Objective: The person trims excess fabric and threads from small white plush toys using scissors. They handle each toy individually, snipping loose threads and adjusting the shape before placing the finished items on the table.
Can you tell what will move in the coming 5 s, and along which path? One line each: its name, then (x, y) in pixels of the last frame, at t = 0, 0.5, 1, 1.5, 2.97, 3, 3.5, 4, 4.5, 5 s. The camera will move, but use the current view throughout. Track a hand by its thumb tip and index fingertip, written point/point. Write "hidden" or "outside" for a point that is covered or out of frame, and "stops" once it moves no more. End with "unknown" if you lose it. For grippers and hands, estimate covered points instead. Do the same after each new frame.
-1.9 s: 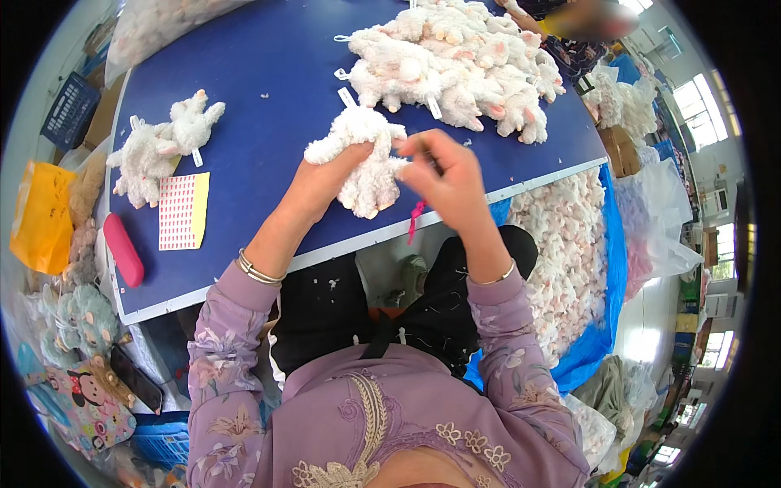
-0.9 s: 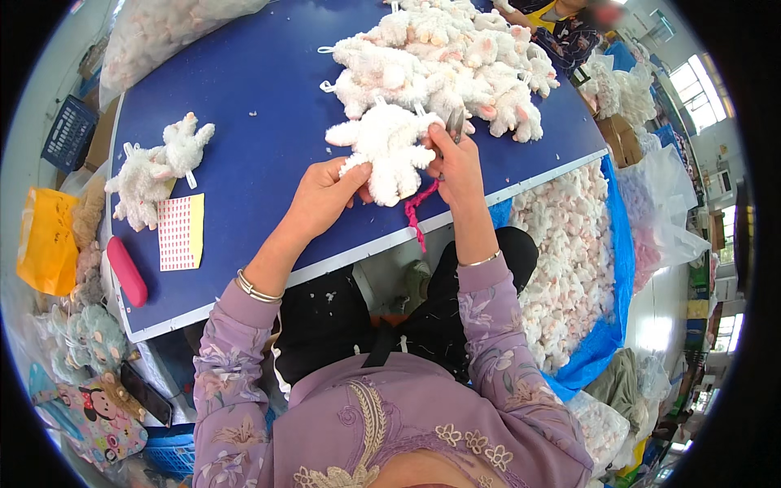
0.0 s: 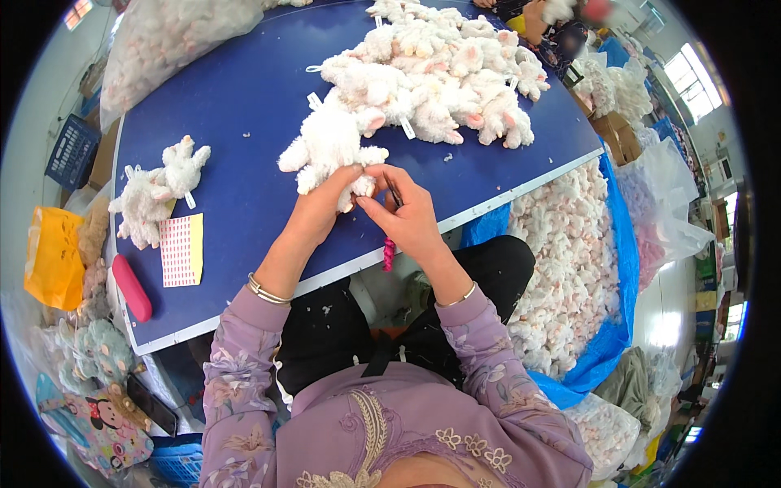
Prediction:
thread snips with pink cord: (394, 193) (402, 182) (403, 140) (403, 108) (438, 125) (435, 124) (619, 151) (442, 165) (428, 185) (415, 204)
white plush toy: (331, 149) (340, 152) (539, 128) hidden hidden hidden hidden hidden hidden hidden
white plush toy: hidden hidden hidden hidden (407, 206) (403, 204) (392, 187) (381, 194) (368, 183) (362, 151)
left hand: (355, 165)/(362, 164) (370, 167)/(371, 169) (398, 211)/(403, 201) (371, 177)/(375, 177) (399, 216)/(400, 195) (397, 215)/(399, 196) (389, 188)/(389, 177) (363, 160)/(372, 160) (326, 143)/(351, 145) (382, 178)/(390, 162)
right hand: (366, 200)/(370, 177) (379, 177)/(384, 187) (533, 147)/(509, 134) (393, 115)/(398, 107) (416, 137)/(407, 131) (411, 135)/(401, 127) (641, 145)/(601, 166) (408, 173)/(409, 171) (405, 191)/(399, 179) (390, 197)/(384, 182)

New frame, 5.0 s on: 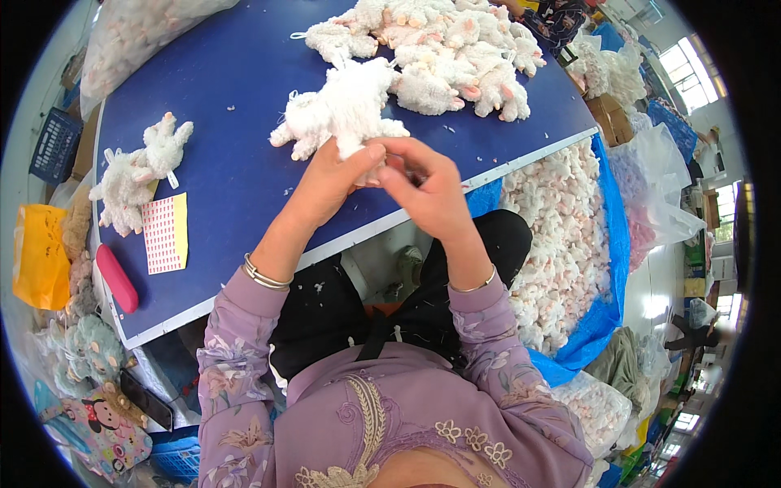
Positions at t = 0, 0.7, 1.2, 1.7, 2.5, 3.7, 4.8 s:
thread snips with pink cord: (412, 174) (442, 145) (430, 154) (434, 149) (383, 160) hidden (406, 159)
white plush toy: (355, 120) (374, 136) (382, 149) (365, 143) (360, 127) (371, 145) (358, 169)
left hand: (377, 147)/(385, 132) (373, 160)/(399, 159) (372, 142)/(380, 147) (356, 134)/(367, 131) (354, 130)/(356, 123) (339, 139)/(342, 126) (338, 146)/(348, 131)
right hand: (387, 167)/(380, 151) (405, 145)/(408, 135) (400, 159)/(403, 163) (403, 148)/(401, 157) (379, 167)/(399, 179) (375, 174)/(391, 154) (381, 173)/(377, 167)

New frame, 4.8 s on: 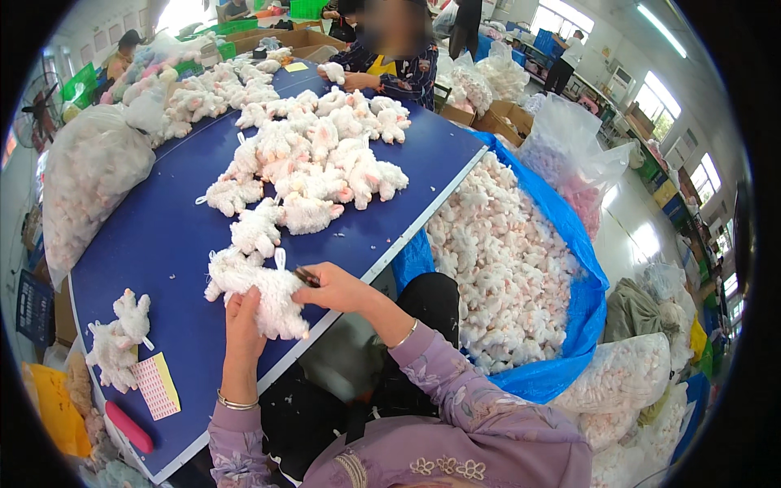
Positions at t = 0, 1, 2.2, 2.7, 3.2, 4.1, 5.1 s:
thread snips with pink cord: (307, 278) (312, 288) (317, 300) (331, 279) (355, 261) (289, 253) (309, 238)
white plush toy: (276, 300) (275, 301) (267, 309) (278, 294) (305, 281) hidden hidden
white plush toy: (228, 271) (228, 271) (228, 271) (228, 271) (228, 271) (260, 270) (271, 276)
left hand: (253, 289)/(259, 272) (246, 277)/(257, 280) (213, 269)/(228, 283) (229, 273)/(240, 275) (258, 293)/(253, 280) (257, 289)/(250, 267) (266, 292)/(259, 272)
right hand: (291, 298)/(289, 293) (288, 309)/(285, 294) (295, 316)/(293, 303) (310, 292)/(314, 290) (341, 260)/(336, 274) (271, 268)/(285, 257) (287, 254)/(285, 244)

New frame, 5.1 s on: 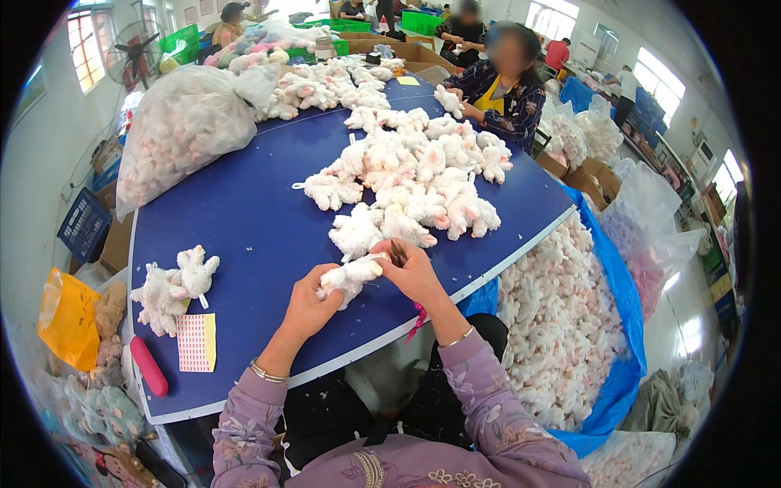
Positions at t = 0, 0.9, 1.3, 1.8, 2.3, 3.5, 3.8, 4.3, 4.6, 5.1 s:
thread snips with pink cord: (398, 254) (411, 248) (415, 256) (399, 243) (423, 227) (389, 261) (394, 260) (439, 329) (360, 278) (409, 263)
white plush toy: (350, 278) (359, 298) (351, 298) (334, 259) (325, 256) (332, 268) (330, 275) (331, 270) (325, 269) (322, 268)
left hand: (340, 292)/(339, 271) (348, 302)/(358, 296) (341, 296)/(355, 297) (323, 264)/(338, 258) (310, 261)/(326, 251) (340, 282)/(308, 232) (335, 285)/(328, 265) (336, 281)/(328, 264) (341, 279)/(331, 269) (330, 278)/(319, 263)
right hand: (373, 263)/(373, 252) (387, 260)/(393, 260) (395, 268)/(387, 270) (388, 240)/(372, 244) (401, 229)/(396, 231) (361, 273)/(365, 259) (362, 274)/(366, 255) (425, 354)/(418, 340) (341, 280)/(350, 272) (380, 270)/(382, 264)

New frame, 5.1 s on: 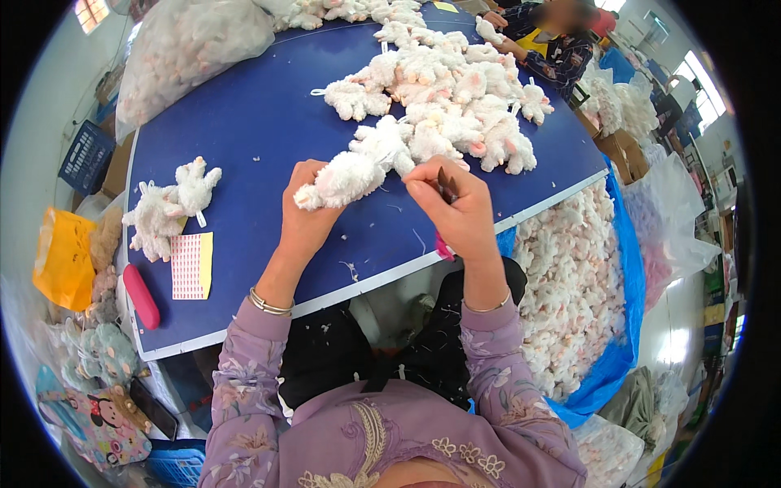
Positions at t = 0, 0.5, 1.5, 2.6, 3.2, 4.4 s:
thread snips with pink cord: (445, 187) (409, 193) (399, 193) (459, 180) (383, 211) (376, 195)
white plush toy: (342, 181) (349, 195) (368, 220) (362, 187) stops
left hand: (347, 194)/(336, 176) (348, 198)/(340, 183) (364, 218)/(358, 199) (346, 195)/(341, 184) (351, 199)/(348, 187) (355, 201)/(352, 189)
right hand: (410, 190)/(412, 183) (384, 192)/(388, 184) (381, 200)/(390, 204) (436, 183)/(442, 201) (367, 215)/(382, 226) (369, 199)/(381, 210)

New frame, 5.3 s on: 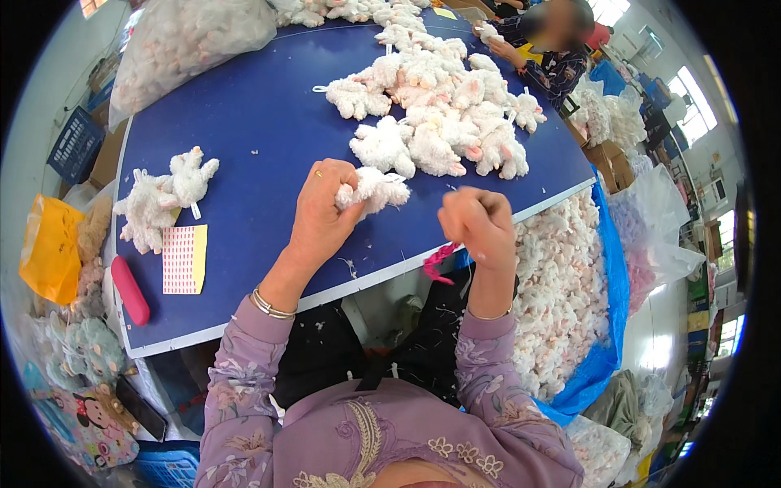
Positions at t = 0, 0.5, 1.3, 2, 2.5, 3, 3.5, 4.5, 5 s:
thread snips with pink cord: (380, 192) (382, 192) (380, 190) (477, 200) (405, 198) (438, 168) (460, 159) (423, 162) (443, 167)
white plush toy: (375, 190) (368, 184) (369, 186) (376, 218) (363, 225) (390, 176) (671, 192) hidden hidden
white plush toy: (383, 145) (383, 145) (383, 145) (383, 145) (383, 145) (383, 145) (383, 145) (369, 157) (404, 153)
left hand: (356, 200)/(352, 186) (355, 195)/(352, 184) (355, 200)/(355, 188) (363, 208)/(358, 185) (351, 178)/(354, 176) (383, 200)/(384, 195) (375, 187)/(380, 196) (323, 157)/(326, 150) (379, 164)/(367, 130)
right hand: (450, 210)/(447, 227) (382, 198)/(386, 214) (380, 197)/(386, 208) (442, 207)/(443, 209) (386, 209)/(382, 203) (421, 174)/(412, 179) (448, 161)/(457, 144) (410, 171)/(403, 169) (439, 170)/(434, 164)

